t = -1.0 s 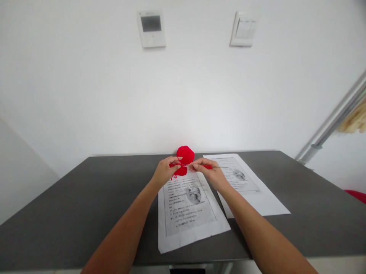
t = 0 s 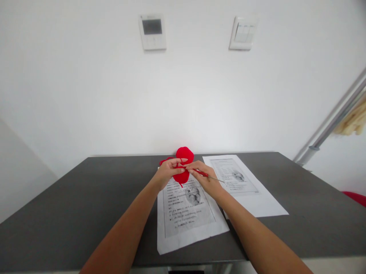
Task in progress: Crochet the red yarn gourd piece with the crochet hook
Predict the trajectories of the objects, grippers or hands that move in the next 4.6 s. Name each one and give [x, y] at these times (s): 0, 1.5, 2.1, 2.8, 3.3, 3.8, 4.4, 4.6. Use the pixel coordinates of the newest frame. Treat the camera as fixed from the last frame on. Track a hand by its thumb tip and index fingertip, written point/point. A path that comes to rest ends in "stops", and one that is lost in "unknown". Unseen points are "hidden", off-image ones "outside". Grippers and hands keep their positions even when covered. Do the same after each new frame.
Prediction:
red crocheted gourd piece: [181, 176] [167, 174] [166, 175] [176, 178] [178, 175] [179, 176] stops
red-handled crochet hook: [203, 174] [204, 174] [206, 174] [205, 173] [205, 172] [208, 167] [211, 169] [210, 170]
left hand: [186, 170]/[187, 161] [173, 168]/[183, 159] [173, 171]/[183, 165] [181, 173]/[183, 167] [185, 167]/[185, 163] [183, 169]/[184, 164] stops
right hand: [190, 171]/[186, 169] [191, 171]/[186, 169] [192, 174]/[188, 174] [192, 170]/[187, 168] [192, 169]/[187, 166] [195, 166]/[191, 165] [197, 168]/[194, 171] [197, 168]/[192, 170]

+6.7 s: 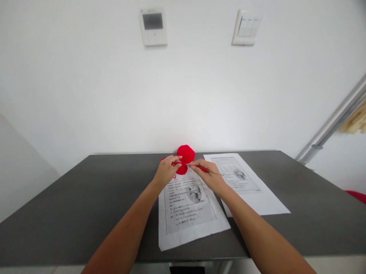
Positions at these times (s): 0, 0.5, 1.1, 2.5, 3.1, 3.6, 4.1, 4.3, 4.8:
red crocheted gourd piece: [181, 169] [182, 170] [180, 176] [183, 176] [179, 174] [170, 171] [168, 172] [170, 173] [178, 174]
red-handled crochet hook: [203, 169] [206, 166] [203, 172] [198, 179] [203, 174] [206, 169] [207, 170] [209, 167] [205, 170]
left hand: [179, 164]/[183, 161] [181, 165]/[184, 163] [184, 170]/[185, 167] [191, 169]/[193, 162] [185, 169]/[189, 159] [176, 167]/[182, 158] [174, 169]/[180, 163] [177, 170]/[182, 164] [185, 168]/[187, 158]

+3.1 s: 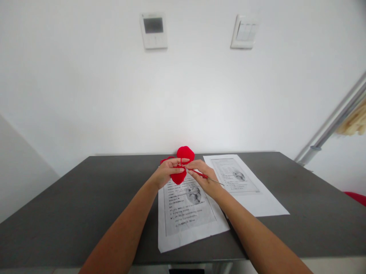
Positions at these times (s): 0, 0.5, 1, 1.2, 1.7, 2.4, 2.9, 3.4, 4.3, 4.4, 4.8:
red crocheted gourd piece: [178, 176] [170, 173] [168, 174] [170, 175] [178, 175] [181, 172] [181, 175] [181, 176] [185, 174] stops
red-handled crochet hook: [202, 175] [206, 171] [207, 171] [208, 168] [205, 172] [209, 169] [210, 167] [212, 169] [204, 175] [204, 174] [198, 180]
left hand: [185, 171]/[189, 161] [176, 168]/[182, 160] [174, 170]/[180, 164] [177, 171]/[181, 165] [184, 169]/[187, 160] [185, 167]/[186, 160] [185, 167]/[185, 163] [186, 169]/[187, 165] [187, 168]/[186, 159] [188, 167]/[187, 159] [189, 166]/[188, 160]
right hand: [189, 172]/[185, 169] [192, 166]/[188, 166] [192, 169]/[188, 168] [194, 168]/[191, 168] [192, 169]/[189, 168] [194, 164]/[191, 164] [196, 166]/[193, 165] [198, 167]/[193, 169] [191, 172]/[187, 170] stops

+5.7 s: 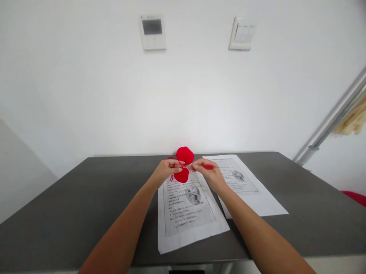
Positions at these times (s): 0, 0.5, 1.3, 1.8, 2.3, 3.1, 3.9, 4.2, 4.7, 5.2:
red crocheted gourd piece: [181, 175] [180, 178] [184, 176] [180, 178] [178, 178] [168, 174] [168, 175] [167, 174] [174, 178] [180, 176]
red-handled crochet hook: [207, 167] [203, 175] [201, 177] [201, 178] [202, 177] [205, 175] [206, 173] [206, 177] [208, 167] [205, 173]
left hand: [184, 170]/[185, 165] [184, 172]/[185, 169] [189, 172]/[188, 159] [186, 175]/[191, 167] [184, 173]/[188, 163] [174, 169]/[182, 162] [174, 173]/[182, 166] [173, 172]/[182, 167] [179, 175]/[182, 170] [186, 172]/[188, 167]
right hand: [194, 166]/[193, 166] [190, 173]/[184, 172] [190, 171]/[186, 171] [188, 172]/[185, 172] [189, 173]/[184, 170] [190, 173]/[186, 171] [192, 172]/[188, 173] [192, 178]/[185, 175] [195, 167]/[192, 169] [192, 170]/[187, 168]

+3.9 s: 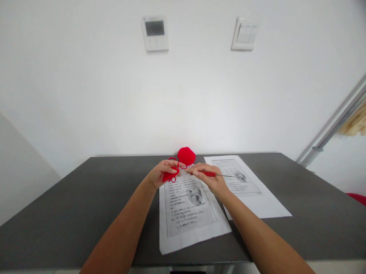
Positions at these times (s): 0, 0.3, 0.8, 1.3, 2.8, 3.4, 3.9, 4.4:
red crocheted gourd piece: [169, 176] [168, 175] [175, 179] [182, 177] [214, 159] [226, 159] [223, 159] [223, 160]
red-handled crochet hook: [208, 174] [208, 178] [210, 168] [206, 173] [205, 155] [221, 154] [218, 154] [217, 154]
loose red yarn strand: [173, 159] [173, 159] [173, 159] [173, 159] [173, 167] [168, 165] [167, 165] [171, 160]
left hand: [175, 173]/[183, 167] [175, 172]/[184, 167] [180, 176]/[183, 170] [188, 172]/[189, 167] [171, 166]/[174, 158] [160, 162]/[162, 155] [162, 164]/[166, 162] [167, 153]/[172, 155]
right hand: [194, 173]/[190, 173] [193, 178]/[187, 176] [196, 167]/[194, 170] [193, 171]/[189, 168] [218, 153]/[219, 152] [221, 153]/[223, 150] [219, 154]/[221, 152] [219, 154]/[221, 152]

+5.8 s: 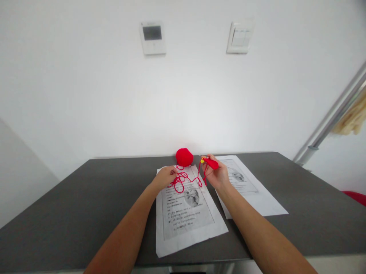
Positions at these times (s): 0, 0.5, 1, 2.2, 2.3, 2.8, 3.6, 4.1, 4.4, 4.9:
red crocheted gourd piece: [212, 164] [200, 174] [196, 186] [206, 169] [202, 172] [199, 176] [192, 185] [208, 169] [202, 172] [195, 184]
red-handled crochet hook: [209, 159] [205, 164] [201, 170] [201, 162] [201, 162] [202, 164] [202, 168] [202, 161] [201, 163] [205, 167]
loose red yarn strand: [178, 180] [177, 180] [176, 179] [176, 174] [172, 166] [164, 169] [176, 179] [165, 166] [170, 169] [163, 168]
left hand: [175, 175]/[178, 176] [181, 167]/[181, 167] [178, 162]/[177, 163] [169, 172]/[175, 170] [163, 165]/[168, 156] [185, 161]/[194, 170] [174, 156]/[179, 148] [152, 152]/[151, 150] [169, 156]/[169, 154] [176, 156]/[185, 157]
right hand: [209, 158]/[210, 156] [198, 166]/[194, 161] [192, 174]/[189, 174] [203, 161]/[203, 159] [201, 164]/[197, 157] [198, 165]/[192, 159] [192, 170]/[188, 167] [206, 159]/[205, 156] [202, 162]/[200, 160] [196, 169]/[193, 167]

